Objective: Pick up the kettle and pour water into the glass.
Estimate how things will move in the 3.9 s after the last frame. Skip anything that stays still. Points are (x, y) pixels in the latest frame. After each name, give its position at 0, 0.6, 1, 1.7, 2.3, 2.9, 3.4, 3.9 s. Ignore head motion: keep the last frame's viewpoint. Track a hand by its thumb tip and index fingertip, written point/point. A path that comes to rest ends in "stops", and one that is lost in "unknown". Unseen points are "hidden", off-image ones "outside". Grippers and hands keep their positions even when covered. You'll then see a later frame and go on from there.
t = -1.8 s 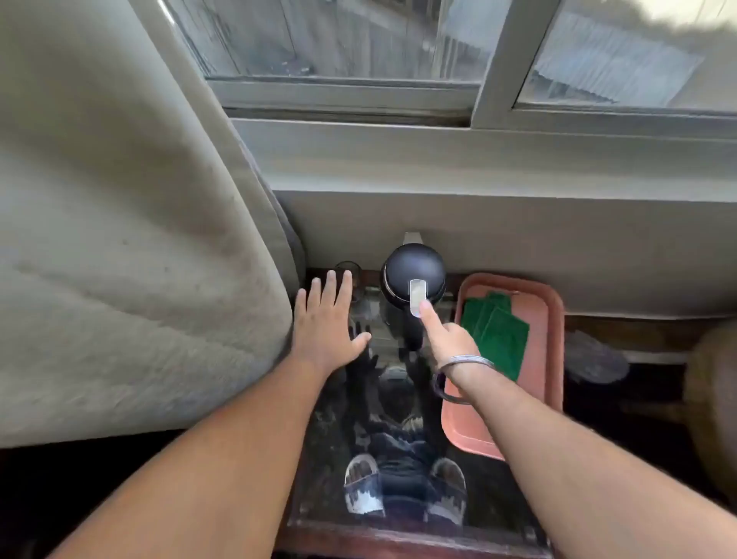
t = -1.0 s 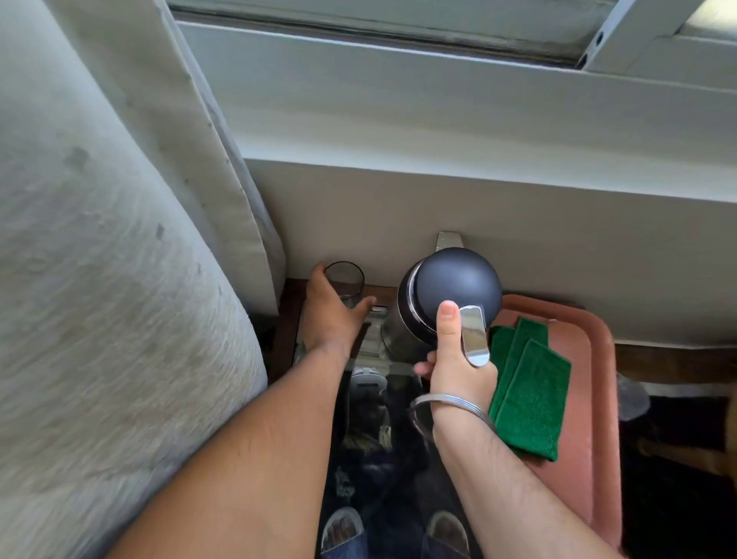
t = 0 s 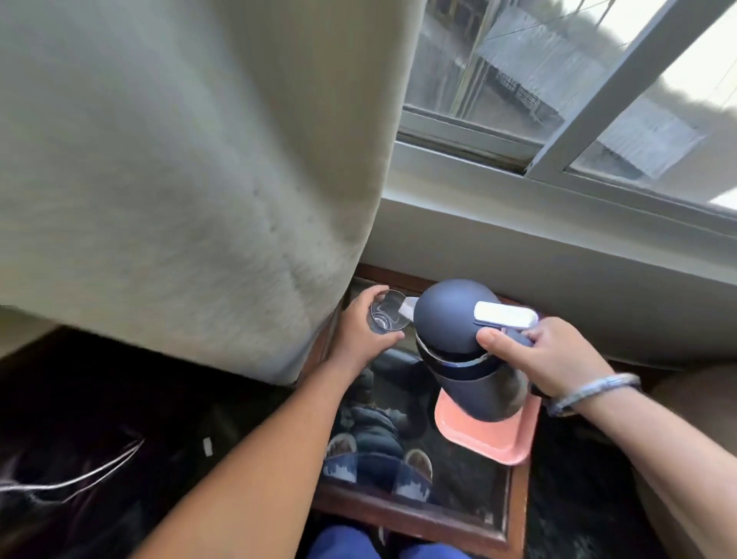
steel kettle with dark lid: (468, 346) (614, 399) (722, 366) (732, 353) outside outside outside outside
clear drinking glass: (388, 312) (425, 334) (454, 321) (465, 330) (507, 324) (505, 332) (496, 329) (495, 332)
left hand: (403, 335)/(384, 292) (444, 372)/(415, 305) (485, 367)/(447, 284) (509, 378)/(466, 287) (539, 381)/(499, 284) (534, 392)/(492, 294) (527, 390)/(486, 296) (531, 393)/(486, 299)
right hand: (479, 335)/(528, 376) (646, 420)/outside outside outside unknown

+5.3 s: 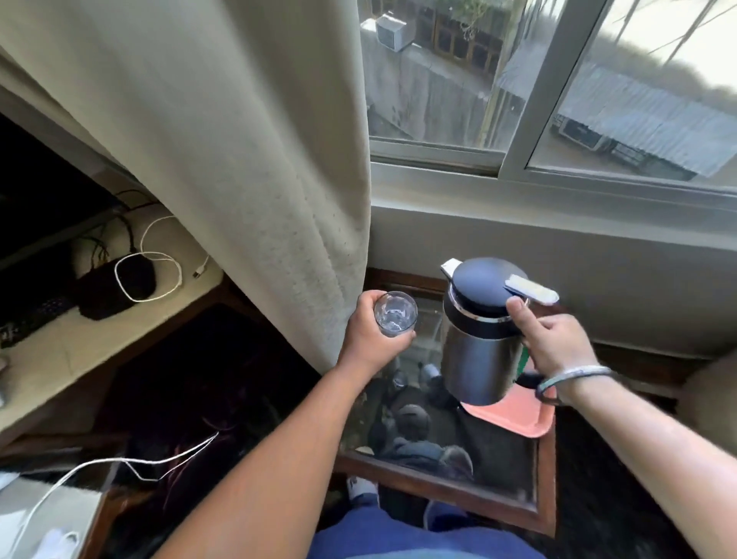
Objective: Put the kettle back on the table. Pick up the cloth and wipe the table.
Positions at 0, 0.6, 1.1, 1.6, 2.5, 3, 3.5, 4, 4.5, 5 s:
steel kettle with dark lid: (484, 328) (460, 387) (455, 400) (439, 406) stops
clear drinking glass: (395, 313) (378, 364) (384, 379) stops
folded green cloth: (524, 358) (524, 358) (524, 358) (524, 358) (507, 327) (436, 303) (438, 307) (443, 301) (412, 297) (438, 306)
left hand: (417, 334)/(386, 298) (386, 377)/(371, 348) (391, 391)/(378, 360) (402, 379)/(381, 341) (406, 334)/(396, 306) (402, 332)/(387, 304) (399, 334)/(384, 301) (391, 330)/(371, 306) (392, 331)/(371, 307) (397, 340)/(382, 310)
right hand: (506, 300)/(535, 349) (446, 384)/(444, 417) (429, 397)/(440, 401) (438, 432)/(451, 409) (506, 327)/(508, 322) (428, 306)/(435, 287) (424, 304)/(432, 286) (427, 299)/(440, 284) (404, 300)/(402, 282) (423, 306)/(430, 287)

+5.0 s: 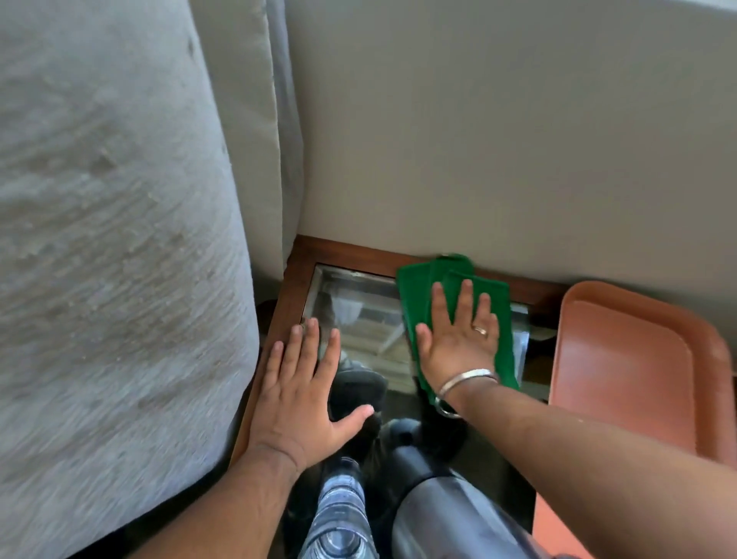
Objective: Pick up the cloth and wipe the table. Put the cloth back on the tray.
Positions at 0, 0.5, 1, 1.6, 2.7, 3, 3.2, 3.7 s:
folded green cloth: (455, 323) (451, 316) (469, 318) (428, 373) outside (686, 478) outside (672, 460)
left hand: (369, 407)/(334, 332) (379, 413)/(340, 327) (379, 414)/(333, 326) (380, 413)/(333, 329) (422, 383)/(409, 295) (404, 396)/(403, 307) (400, 397)/(398, 306) (405, 401)/(407, 312)
right hand: (423, 323)/(438, 282) (413, 319)/(430, 276) (438, 324)/(451, 285) (408, 386)/(401, 333) (687, 379)/(697, 361) (652, 495)/(646, 467) (723, 435)/(724, 419) (625, 483)/(613, 489)

